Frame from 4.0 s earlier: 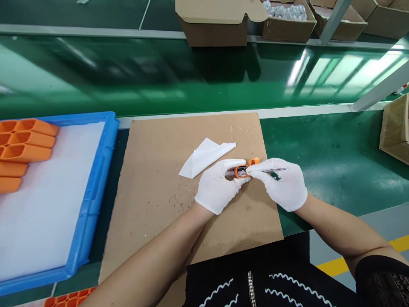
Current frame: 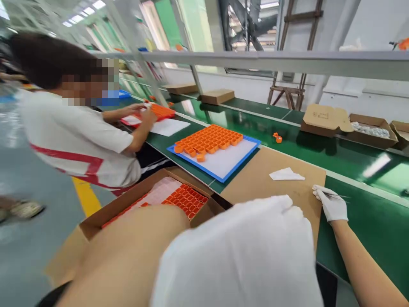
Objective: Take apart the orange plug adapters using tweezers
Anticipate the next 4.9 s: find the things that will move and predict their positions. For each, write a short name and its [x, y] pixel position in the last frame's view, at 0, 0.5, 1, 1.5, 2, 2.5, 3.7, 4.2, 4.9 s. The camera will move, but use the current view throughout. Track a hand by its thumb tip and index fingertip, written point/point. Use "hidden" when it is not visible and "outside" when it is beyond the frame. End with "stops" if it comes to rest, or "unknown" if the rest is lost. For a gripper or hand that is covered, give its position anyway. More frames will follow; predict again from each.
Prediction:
metal tweezers: [332, 194] [338, 195] [335, 197] [318, 188] [309, 188] [310, 189] [311, 189] [314, 189] [331, 184]
orange plug adapter with open cap: [277, 137] [277, 137] [262, 134] [286, 173] [289, 194] [289, 193] [293, 191] [292, 191] [297, 190]
right hand: [318, 190]/[316, 188] [319, 186]/[316, 186] [320, 185]/[314, 186] [319, 189]/[319, 182] [318, 194]/[312, 186] [321, 196]/[313, 187] [321, 197]/[313, 187] [319, 190]/[313, 186] [337, 185]/[326, 187]

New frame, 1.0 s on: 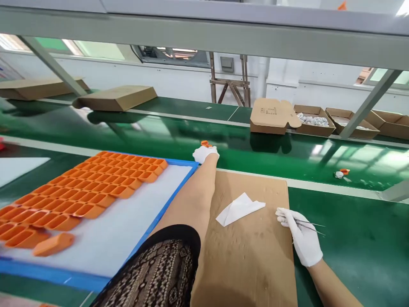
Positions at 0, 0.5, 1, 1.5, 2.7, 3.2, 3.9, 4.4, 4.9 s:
metal tweezers: [305, 224] [286, 224] [275, 231] [276, 231] [277, 230] [281, 232] [300, 218] [295, 218] [290, 218]
orange plug adapter with open cap: [205, 145] [246, 192] [255, 225] [254, 227] [257, 228] [256, 231] [261, 233] [234, 165] hidden
left hand: [234, 142]/[232, 140] [254, 200]/[251, 186] [261, 231]/[267, 214] [260, 231]/[271, 214] [265, 235]/[273, 220] [265, 238]/[273, 222] [267, 240]/[271, 227] [239, 174]/[235, 167] [245, 151]/[243, 147]
right hand: [286, 214]/[279, 211] [287, 230]/[284, 212] [287, 237]/[277, 227] [292, 238]/[279, 226] [291, 237]/[279, 226] [288, 232]/[279, 228] [307, 220]/[295, 223] [286, 214]/[281, 223] [282, 215]/[275, 225]

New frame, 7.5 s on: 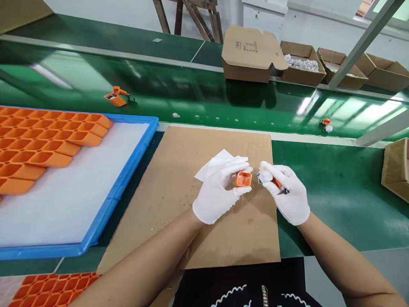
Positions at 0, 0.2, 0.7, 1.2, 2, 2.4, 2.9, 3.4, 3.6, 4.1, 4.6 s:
metal tweezers: [282, 191] [285, 194] [290, 190] [289, 191] [284, 202] [280, 205] [277, 212] [273, 213] [273, 210] [272, 212] [286, 198]
hollow orange adapter shell: [243, 179] [243, 179] [240, 180] [242, 183] [244, 186] [244, 189] [245, 193] [246, 193] [246, 192] [244, 190] [247, 198]
orange plug cap with white-wrapped circuit board: [270, 179] [270, 179] [278, 175] [276, 176] [266, 180] [260, 182] [262, 187] [263, 184] [265, 183] [268, 187] [278, 184]
left hand: [250, 188]/[249, 167] [252, 191]/[246, 169] [239, 176]/[253, 166] unknown
right hand: [265, 182]/[263, 165] [265, 185]/[265, 167] [268, 183]/[270, 169] [267, 183]/[268, 170] [262, 190]/[264, 174] [260, 193]/[257, 178] [259, 193]/[251, 183] [262, 196]/[256, 180] [264, 194]/[258, 178] [262, 195]/[253, 179] [265, 188]/[265, 167]

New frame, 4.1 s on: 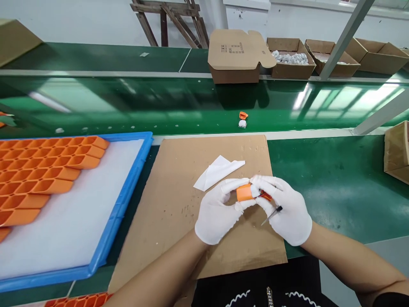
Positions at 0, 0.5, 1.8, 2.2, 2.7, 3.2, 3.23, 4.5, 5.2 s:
metal tweezers: [272, 214] [285, 198] [285, 205] [282, 211] [283, 214] [283, 217] [282, 216] [284, 227] [272, 231]
hollow orange adapter shell: [245, 193] [249, 203] [241, 192] [242, 195] [244, 197] [245, 199] stops
orange plug cap with white-wrapped circuit board: [260, 193] [267, 186] [264, 193] [261, 196] [262, 199] [262, 199] [262, 199] [261, 202] [265, 200]
left hand: [254, 200]/[250, 183] [254, 213]/[256, 193] [251, 201]/[248, 182] [251, 204]/[251, 185] [252, 207]/[252, 187] [252, 207]/[253, 187] [252, 207]/[253, 187] [251, 207]/[253, 189] [254, 205]/[254, 189]
right hand: [262, 197]/[250, 183] [264, 190]/[261, 169] [260, 196]/[256, 181] [259, 198]/[253, 182] [261, 196]/[252, 182] [261, 198]/[252, 182] [261, 198]/[252, 182] [263, 206]/[257, 186] [271, 208]/[251, 187]

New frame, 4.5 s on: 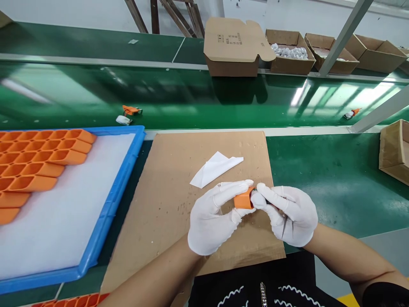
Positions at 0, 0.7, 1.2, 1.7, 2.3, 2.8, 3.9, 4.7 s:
metal tweezers: [285, 224] [271, 228] [287, 191] [285, 198] [274, 205] hidden [288, 197] [279, 212]
hollow orange adapter shell: [243, 200] [245, 198] [243, 193] [250, 206] [249, 196] [250, 204] [237, 185] [241, 194]
orange plug cap with white-wrapped circuit board: [261, 200] [264, 197] [257, 196] [263, 214] [263, 197] [266, 195] [268, 183] [260, 195]
left hand: [250, 205]/[252, 187] [252, 202]/[253, 186] [251, 198]/[250, 181] [255, 211]/[261, 197] [245, 192]/[256, 184] [255, 217]/[261, 197] [245, 194]/[245, 177] [246, 203]/[250, 185]
right hand: [262, 203]/[257, 183] [270, 206]/[250, 184] [260, 189]/[253, 177] [256, 209]/[248, 203] [256, 201]/[260, 206] [260, 197]/[268, 204] [263, 187]/[261, 168] [259, 193]/[250, 182]

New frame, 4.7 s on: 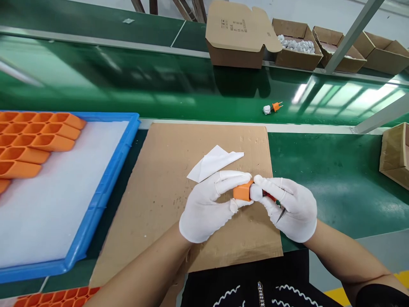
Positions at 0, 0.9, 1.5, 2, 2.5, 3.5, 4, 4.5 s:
metal tweezers: [281, 211] [283, 192] [283, 196] [272, 216] [258, 219] [279, 193] hidden hidden
hollow orange adapter shell: [242, 191] [246, 195] [248, 202] [249, 194] [253, 191] [251, 198] [250, 195] [251, 209]
orange plug cap with white-wrapped circuit board: [261, 194] [257, 201] [259, 209] [260, 197] [256, 190] [260, 205] [263, 204] [262, 194]
left hand: [247, 201]/[252, 182] [254, 204]/[257, 185] [255, 206]/[263, 193] [248, 194]/[260, 181] [249, 192]/[257, 197] [252, 202]/[261, 188] [257, 203]/[259, 182] [265, 216]/[265, 191]
right hand: [260, 191]/[252, 180] [255, 201]/[243, 191] [254, 208]/[245, 204] [258, 194]/[255, 183] [258, 200]/[257, 184] [256, 197]/[245, 195] [255, 195]/[254, 203] unknown

